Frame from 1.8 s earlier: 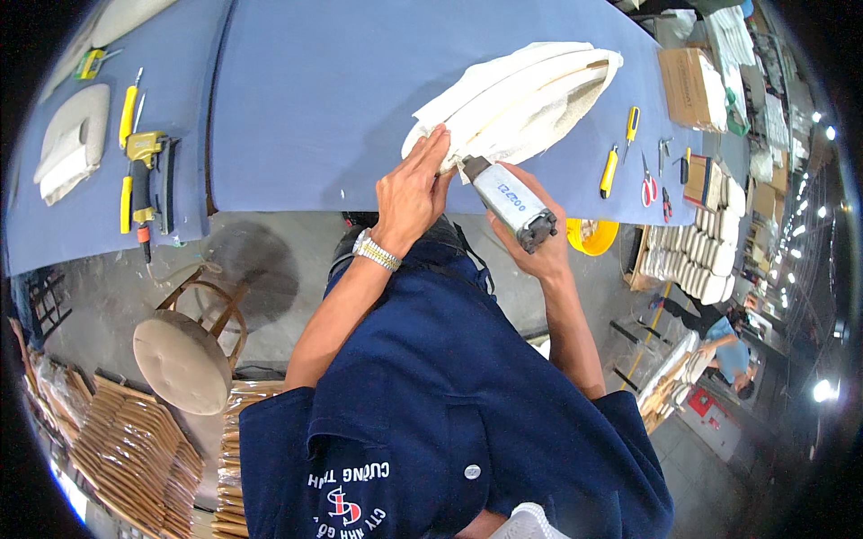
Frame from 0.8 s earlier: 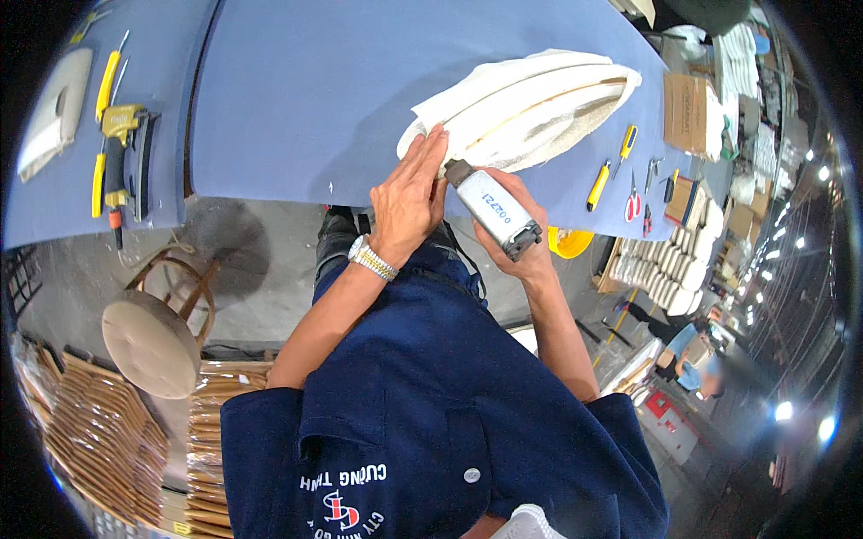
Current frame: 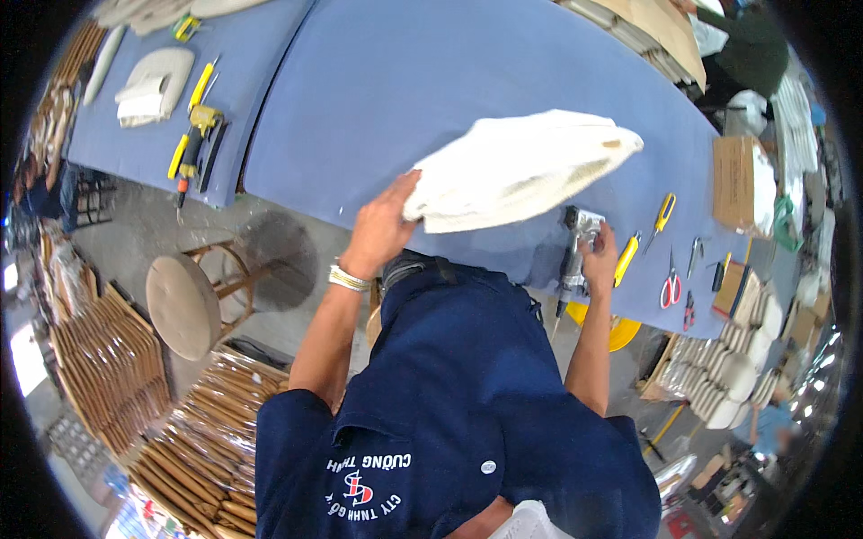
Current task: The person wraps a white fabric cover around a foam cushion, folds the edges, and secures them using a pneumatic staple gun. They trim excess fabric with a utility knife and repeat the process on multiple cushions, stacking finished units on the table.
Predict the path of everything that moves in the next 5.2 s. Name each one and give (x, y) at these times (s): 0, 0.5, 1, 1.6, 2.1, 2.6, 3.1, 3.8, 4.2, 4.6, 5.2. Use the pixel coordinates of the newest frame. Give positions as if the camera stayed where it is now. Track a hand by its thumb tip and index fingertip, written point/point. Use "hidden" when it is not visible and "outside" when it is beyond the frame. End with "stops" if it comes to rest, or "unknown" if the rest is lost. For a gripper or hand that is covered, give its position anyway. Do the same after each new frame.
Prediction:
white fabric-covered cushion: (519, 168) (479, 140) (525, 105) (520, 154) (515, 152) (495, 141) (515, 152) (513, 155) (510, 157) (508, 159) (504, 159)
yellow utility knife: (626, 259) (626, 259) (626, 259) (626, 259) (622, 246) (613, 127) (609, 104) (576, 108) (576, 108) (567, 112) (562, 127)
left hand: (408, 218)/(411, 173) (410, 103)/(479, 33) (520, 83)/(502, 97) (506, 103)/(503, 72) (534, 60)/(536, 36) (509, 51)/(511, 38) (540, 59)/(536, 54) (536, 55)/(529, 52) (533, 56)/(528, 54) (534, 55)/(527, 56) (519, 47)/(513, 47)
right hand: (577, 238)/(602, 217) (501, 212)/(534, 141) (518, 131)/(550, 117) (617, 251)/(633, 252) (613, 242)/(624, 240) (584, 111)/(581, 118) (578, 86)/(577, 92) (551, 83)/(551, 90) (551, 87)/(548, 89) (542, 92)/(541, 92) (538, 101)/(540, 100)

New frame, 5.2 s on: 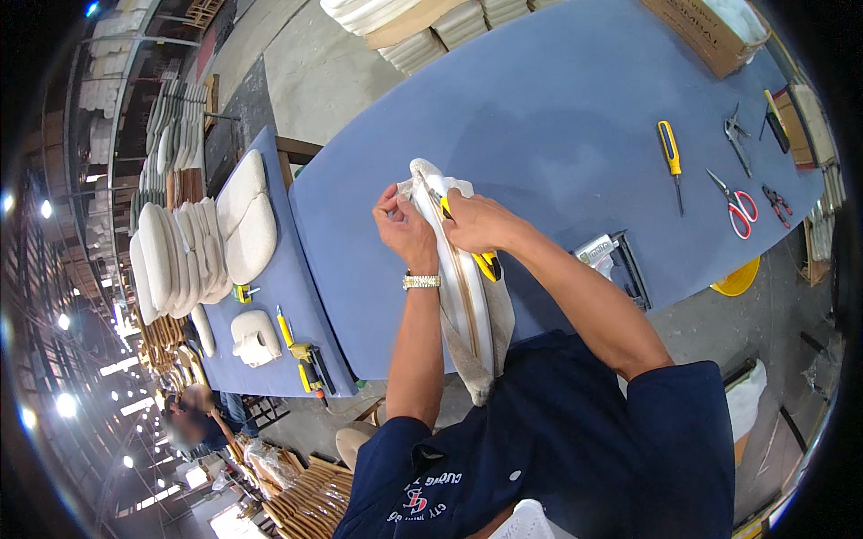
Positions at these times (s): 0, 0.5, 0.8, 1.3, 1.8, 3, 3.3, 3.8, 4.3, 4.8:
white fabric-covered cushion: (469, 286) (465, 281) (470, 282) (472, 280) (469, 283) (474, 281) (476, 280) (465, 273) (456, 271) (439, 235)
yellow utility knife: (472, 240) (461, 215) (461, 221) (461, 223) (454, 222) (466, 222) (462, 224) (553, 203) stops
left hand: (403, 194)/(401, 197) (417, 183)/(412, 179) (420, 189)/(415, 190) (417, 188)/(416, 193) (412, 186)/(408, 183) (414, 182)/(416, 191) (411, 184)/(414, 186) (404, 196)/(407, 197) (404, 200)/(408, 197) (449, 211)/(441, 191)
right hand: (449, 224)/(461, 206) (439, 196)/(451, 185) (440, 204)/(449, 190) (443, 205)/(453, 189) (423, 202)/(417, 196) (442, 204)/(455, 190) (442, 203)/(454, 189) (535, 192)/(544, 180) (429, 197)/(431, 169) (446, 194)/(444, 172)

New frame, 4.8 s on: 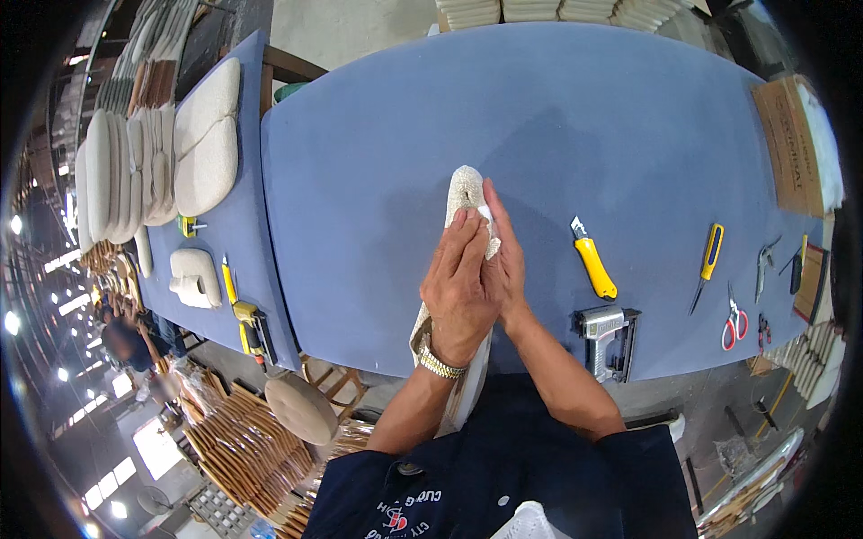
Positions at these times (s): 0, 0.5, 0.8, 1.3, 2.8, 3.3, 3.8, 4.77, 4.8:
white fabric-covered cushion: (461, 276) (451, 280) (457, 274) (453, 305) (483, 270) (473, 308) (396, 280) (406, 282) (405, 282)
small white fabric scrap: (492, 248) (493, 239) (494, 234) (495, 225) stops
left hand: (484, 249)/(484, 224) (502, 268)/(494, 234) (505, 268)/(501, 240) (438, 223)/(421, 189) (412, 271)/(410, 271) (426, 315)/(456, 296) (326, 271)/(363, 251) (323, 314)/(338, 312) (321, 313)/(337, 312)
right hand: (487, 226)/(487, 185) (480, 205)/(486, 169) (478, 204)/(488, 169) (560, 239)/(578, 219) (508, 318)/(507, 287) (446, 384)/(479, 348) (434, 359)/(446, 331) (563, 272)/(575, 254) (541, 260)/(549, 243)

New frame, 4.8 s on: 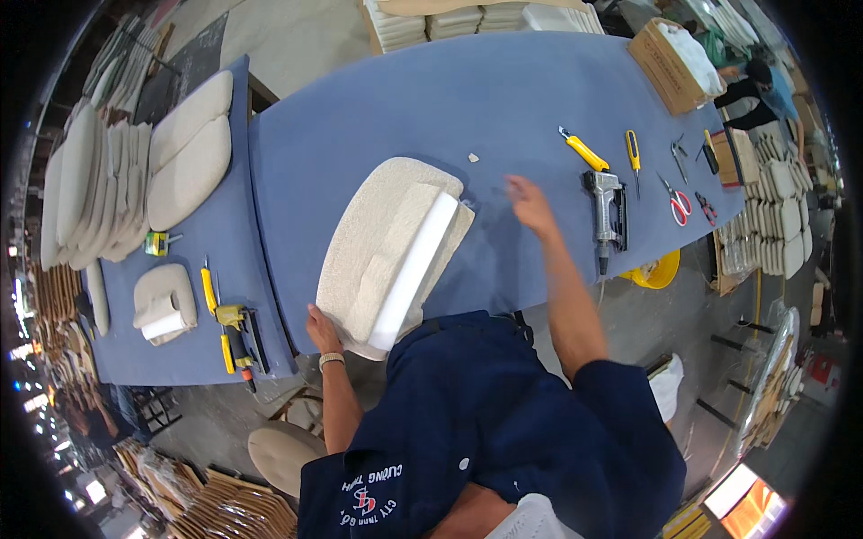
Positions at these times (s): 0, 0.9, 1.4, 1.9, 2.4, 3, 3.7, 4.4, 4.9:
white fabric-covered cushion: (392, 257) (401, 223) (460, 263) (477, 258) (484, 252) (479, 259) (460, 243) (456, 231) (470, 239)
left hand: (312, 302)/(325, 306) (341, 279)/(361, 277) (379, 276)/(363, 260) (410, 298)/(393, 278) (450, 298)/(440, 249) (505, 261)/(507, 204) (417, 292)/(410, 253) (364, 258)/(366, 256) (366, 273)/(359, 268)
right hand: (515, 190)/(516, 181) (435, 185)/(444, 198) (528, 267)/(523, 262) (503, 268)/(496, 268) (530, 242)/(526, 240) (539, 229)/(529, 234) (532, 219)/(525, 220) (523, 216)/(523, 221) (552, 236)/(552, 240)

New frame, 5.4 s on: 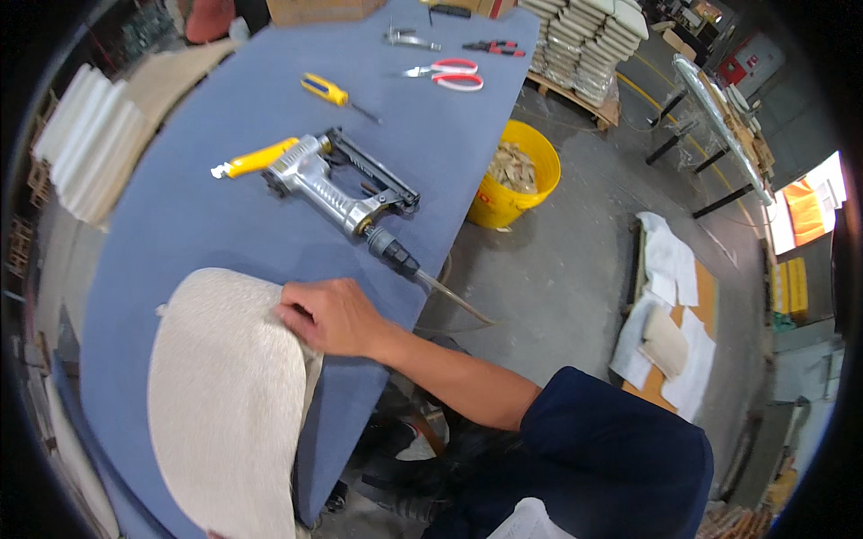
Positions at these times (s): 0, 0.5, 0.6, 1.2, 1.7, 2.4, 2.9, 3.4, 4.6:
white fabric-covered cushion: (232, 402) (214, 409) (219, 410) (227, 424) (242, 446) (277, 497) (280, 512) outside (215, 521)
left hand: (213, 530)/(215, 514) (192, 503)/(194, 489) (193, 503)/(195, 488) (204, 507)/(199, 493) (237, 514)/(239, 501) (360, 521)/(312, 538) (351, 517)/(299, 535) outside outside
right hand: (279, 315)/(289, 312) (267, 282)/(277, 282) (271, 280)/(282, 281) (287, 263)/(294, 264) (329, 284)/(328, 304) (348, 518)/(376, 523) outside/(379, 535) outside outside

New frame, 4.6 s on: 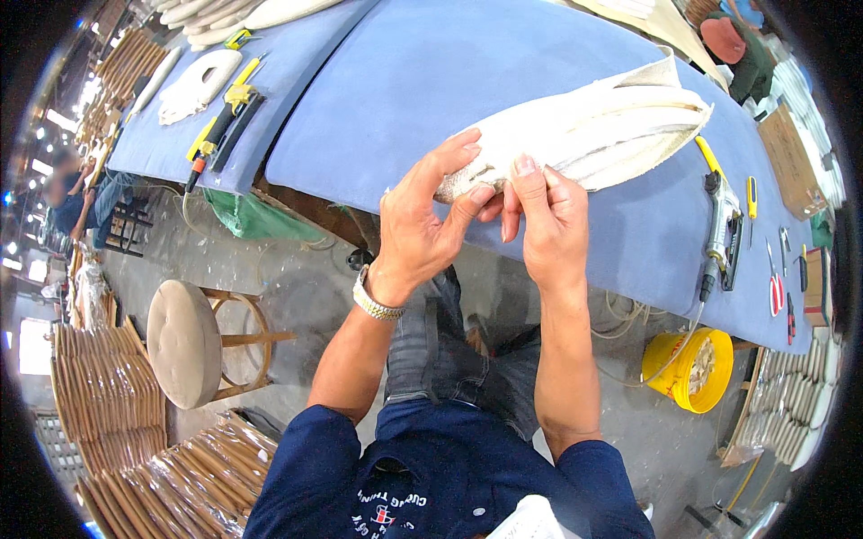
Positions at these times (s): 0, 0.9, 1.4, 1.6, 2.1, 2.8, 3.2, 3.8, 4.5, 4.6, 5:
white fabric-covered cushion: (580, 135) (558, 78) (579, 115) (583, 122) (590, 136) (580, 162) (568, 159) (555, 157) (579, 160) stops
silver pneumatic staple gun: (721, 232) (721, 232) (721, 232) (721, 232) (720, 219) (603, 315) (569, 274) (569, 271) (530, 274) stops
left hand: (489, 187)/(473, 148) (453, 109)/(434, 89) (457, 138)/(442, 100) (471, 150)/(448, 105) (466, 152)/(450, 113) (493, 187)/(470, 133) (502, 205)/(483, 143) (484, 213)/(481, 146) (490, 221)/(477, 158) (490, 220)/(476, 157) (477, 216)/(479, 160)
right hand: (527, 156)/(507, 208) (469, 110)/(449, 140) (493, 179)/(487, 193) (676, 212)/(685, 207) (709, 242)/(727, 224) (560, 336)/(580, 304) (538, 297)/(545, 266) (532, 301)/(535, 272) (502, 306)/(520, 252) (499, 302)/(515, 250) (500, 296)/(514, 253)

